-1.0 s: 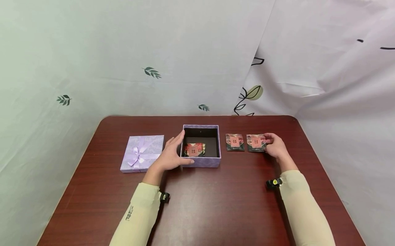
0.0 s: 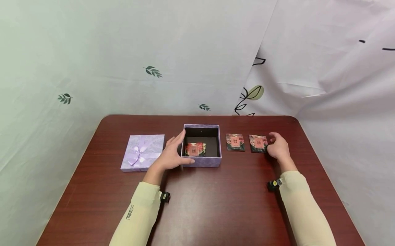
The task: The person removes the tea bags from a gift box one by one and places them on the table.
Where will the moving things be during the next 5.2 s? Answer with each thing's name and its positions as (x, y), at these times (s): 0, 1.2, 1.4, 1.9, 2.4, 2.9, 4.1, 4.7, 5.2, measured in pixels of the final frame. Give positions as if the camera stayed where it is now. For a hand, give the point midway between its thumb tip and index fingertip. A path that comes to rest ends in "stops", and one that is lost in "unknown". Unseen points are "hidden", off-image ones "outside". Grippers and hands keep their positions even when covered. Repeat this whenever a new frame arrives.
right hand: (270, 141) (252, 127) (248, 125) (241, 124) (232, 124) (221, 127) (200, 138) (196, 142) (194, 143)

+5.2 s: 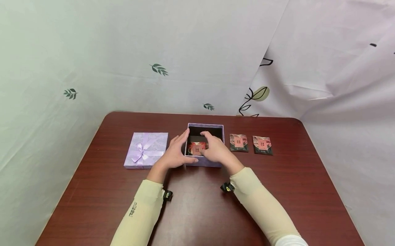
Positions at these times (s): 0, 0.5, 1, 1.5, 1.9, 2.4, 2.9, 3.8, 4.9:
red tea bag packet: (197, 149) (197, 149) (197, 148) (197, 148) (197, 148) (196, 147) (196, 145) (201, 141) (211, 140)
right hand: (198, 142) (197, 143) (196, 144) (196, 145) (194, 146) (194, 147) (195, 145) (200, 141) (212, 138)

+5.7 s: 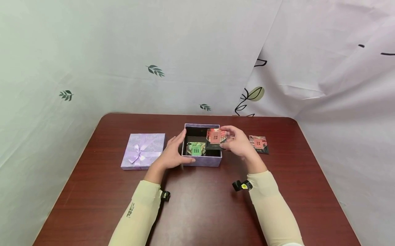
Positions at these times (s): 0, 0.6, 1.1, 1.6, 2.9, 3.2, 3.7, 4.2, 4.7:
red tea bag packet: (216, 139) (224, 139) (231, 139) (240, 140) (260, 144) (264, 145) (268, 145) (272, 145) (276, 145)
right hand: (218, 137) (226, 138) (235, 138) (245, 139) (266, 143) (269, 143) (274, 144) (278, 144) (283, 144)

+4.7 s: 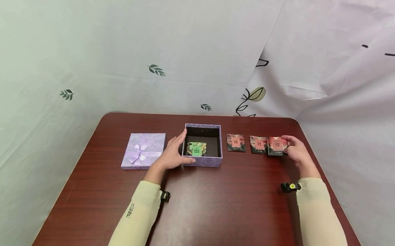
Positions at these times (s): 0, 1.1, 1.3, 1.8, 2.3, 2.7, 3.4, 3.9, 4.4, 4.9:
right hand: (284, 145) (287, 145) (289, 144) (289, 146) (289, 144) (284, 138) (273, 130) (266, 128) (258, 126) (246, 125)

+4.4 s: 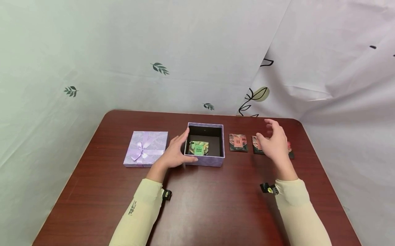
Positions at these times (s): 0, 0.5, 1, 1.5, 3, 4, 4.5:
right hand: (261, 127) (250, 125) (235, 125) (222, 129) (198, 145) (194, 147) (193, 147)

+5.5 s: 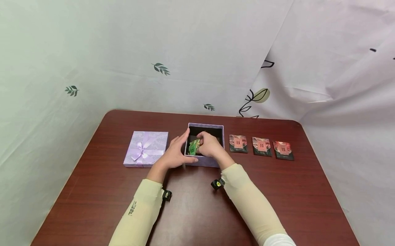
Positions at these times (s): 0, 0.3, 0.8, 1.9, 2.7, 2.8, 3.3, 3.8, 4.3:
green tea bag packet: (194, 147) (194, 147) (194, 147) (204, 138) (214, 140) (215, 141) (219, 146) (225, 151) (234, 154)
right hand: (195, 144) (194, 144) (192, 146) (205, 134) (217, 138) (218, 139) (222, 144) (230, 148) (239, 153)

